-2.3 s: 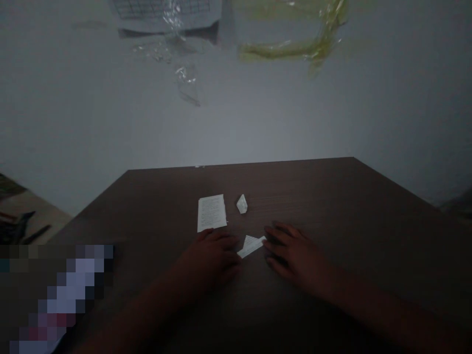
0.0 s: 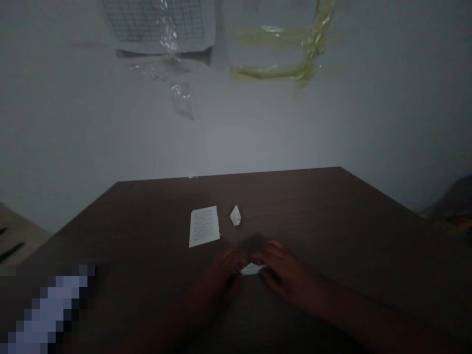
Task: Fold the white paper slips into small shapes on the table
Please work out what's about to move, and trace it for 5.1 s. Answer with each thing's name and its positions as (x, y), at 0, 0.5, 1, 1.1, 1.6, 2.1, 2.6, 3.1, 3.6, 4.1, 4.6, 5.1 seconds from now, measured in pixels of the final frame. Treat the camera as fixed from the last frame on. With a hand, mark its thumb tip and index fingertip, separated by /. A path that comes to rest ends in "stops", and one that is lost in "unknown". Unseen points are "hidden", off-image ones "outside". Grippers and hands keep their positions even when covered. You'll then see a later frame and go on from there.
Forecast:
folded white paper slip: (251, 268) (248, 271) (250, 273) (249, 272) (250, 270) (252, 266) (251, 266) (248, 258) (247, 261) (247, 261) (247, 258) (247, 256)
left hand: (233, 277)/(246, 272) (231, 281)/(242, 276) (233, 276)/(241, 278) (233, 276)/(240, 279) (233, 275)/(242, 275) (236, 272)/(246, 271) (235, 269)/(248, 270) (231, 262)/(237, 271) (233, 265)/(241, 271) (230, 263)/(240, 259) (231, 262)/(237, 268) (230, 262)/(240, 265)
right hand: (264, 271)/(246, 264) (260, 274)/(257, 281) (253, 278)/(252, 279) (252, 277)/(252, 279) (253, 274)/(250, 274) (255, 270)/(251, 271) (255, 267)/(249, 264) (261, 262)/(260, 266) (257, 265)/(253, 269) (258, 265)/(252, 266) (259, 260)/(256, 266) (256, 260)/(252, 263)

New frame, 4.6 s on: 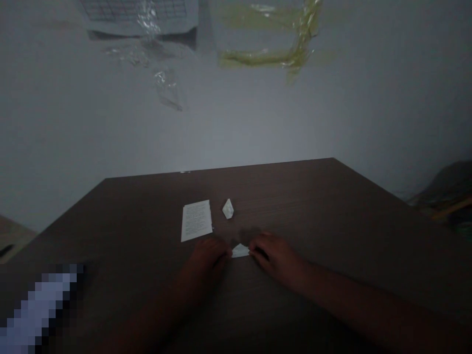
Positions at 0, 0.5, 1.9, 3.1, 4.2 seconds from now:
folded white paper slip: (240, 251) (240, 249) (243, 258) (246, 264) (241, 263)
left hand: (224, 255)/(230, 261) (223, 255)/(233, 258) (230, 270)/(238, 273) (228, 276)/(243, 271) (231, 267)/(243, 263)
right hand: (252, 253)/(249, 258) (249, 253)/(245, 256) (250, 256)/(248, 258) (258, 270)/(250, 267) (247, 265)/(250, 265)

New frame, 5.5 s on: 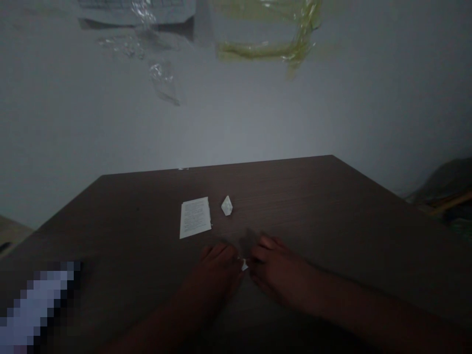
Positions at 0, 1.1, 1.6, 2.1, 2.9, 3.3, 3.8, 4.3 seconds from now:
folded white paper slip: (244, 265) (242, 260) (243, 259) (239, 273) (250, 269) (252, 273) (249, 269) (248, 270)
left hand: (234, 268)/(240, 269) (231, 280)/(249, 273) (231, 285)/(251, 269) (223, 295)/(248, 272) (234, 276)/(247, 270) (239, 266)/(247, 264) (238, 271)/(245, 265) (235, 270)/(247, 263)
right hand: (252, 274)/(253, 275) (251, 267)/(252, 272) (249, 258)/(249, 264) (251, 274)/(245, 265) (255, 291)/(238, 259) (256, 296)/(238, 261) (256, 284)/(238, 260) (259, 287)/(238, 262)

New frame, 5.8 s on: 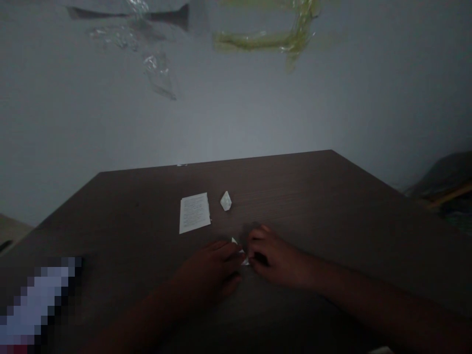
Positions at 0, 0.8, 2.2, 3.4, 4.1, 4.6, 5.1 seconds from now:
folded white paper slip: (242, 255) (244, 254) (241, 255) (241, 250) (239, 251) (238, 242) (237, 240)
left hand: (236, 276)/(246, 264) (240, 284)/(250, 260) (234, 271)/(232, 275) (219, 263)/(230, 269) (226, 259)/(235, 253) (226, 254)/(239, 244) (226, 250)/(235, 240)
right hand: (250, 261)/(251, 264) (260, 249)/(257, 251) (258, 255)/(241, 252) (250, 256)/(254, 262) (249, 255)/(245, 255) (246, 267)/(236, 259) (245, 264)/(231, 249)

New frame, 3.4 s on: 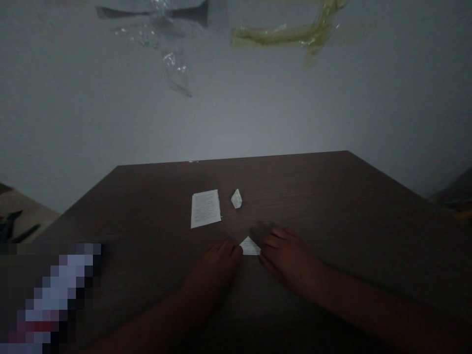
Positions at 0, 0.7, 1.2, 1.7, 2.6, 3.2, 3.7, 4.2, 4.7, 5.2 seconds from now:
folded white paper slip: (249, 248) (248, 248) (248, 239) (247, 237) (248, 251) (252, 259) (251, 254) (251, 251) (255, 258) (257, 264)
left hand: (228, 258)/(239, 265) (235, 256)/(243, 250) (234, 251)/(248, 242) (235, 247)/(244, 237) (236, 252)/(249, 244) (245, 258)/(250, 257) (244, 266)/(255, 250) (248, 260)/(254, 253) (251, 257)/(250, 257) (253, 256)/(246, 265)
right hand: (259, 254)/(262, 261) (258, 253)/(254, 252) (255, 264)/(245, 256) (254, 262)/(240, 245) (251, 266)/(241, 257) (249, 270)/(243, 260) (251, 271)/(247, 270) (253, 255)/(252, 256) (253, 250)/(257, 251) (252, 255)/(259, 254)

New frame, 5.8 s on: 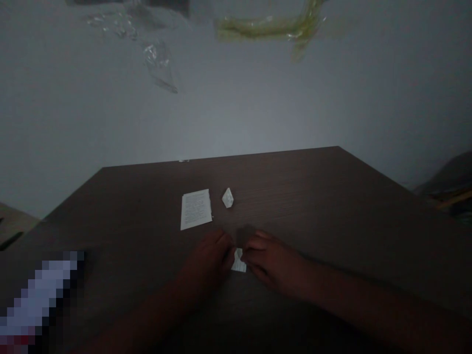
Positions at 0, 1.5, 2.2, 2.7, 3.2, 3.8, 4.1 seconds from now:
folded white paper slip: (239, 262) (240, 258) (237, 256) (244, 260) (246, 263) (245, 264) (244, 252)
left hand: (228, 250)/(231, 257) (230, 269)/(230, 266) (230, 268)/(229, 271) (232, 276)/(239, 283) (232, 291)/(246, 288) (234, 266)/(246, 274) (231, 253)/(239, 257)
right hand: (249, 262)/(242, 268) (256, 274)/(246, 267) (252, 274)/(242, 265) (251, 256)/(242, 253) (250, 275)/(238, 254) (247, 268)/(243, 266) (247, 252)/(243, 254)

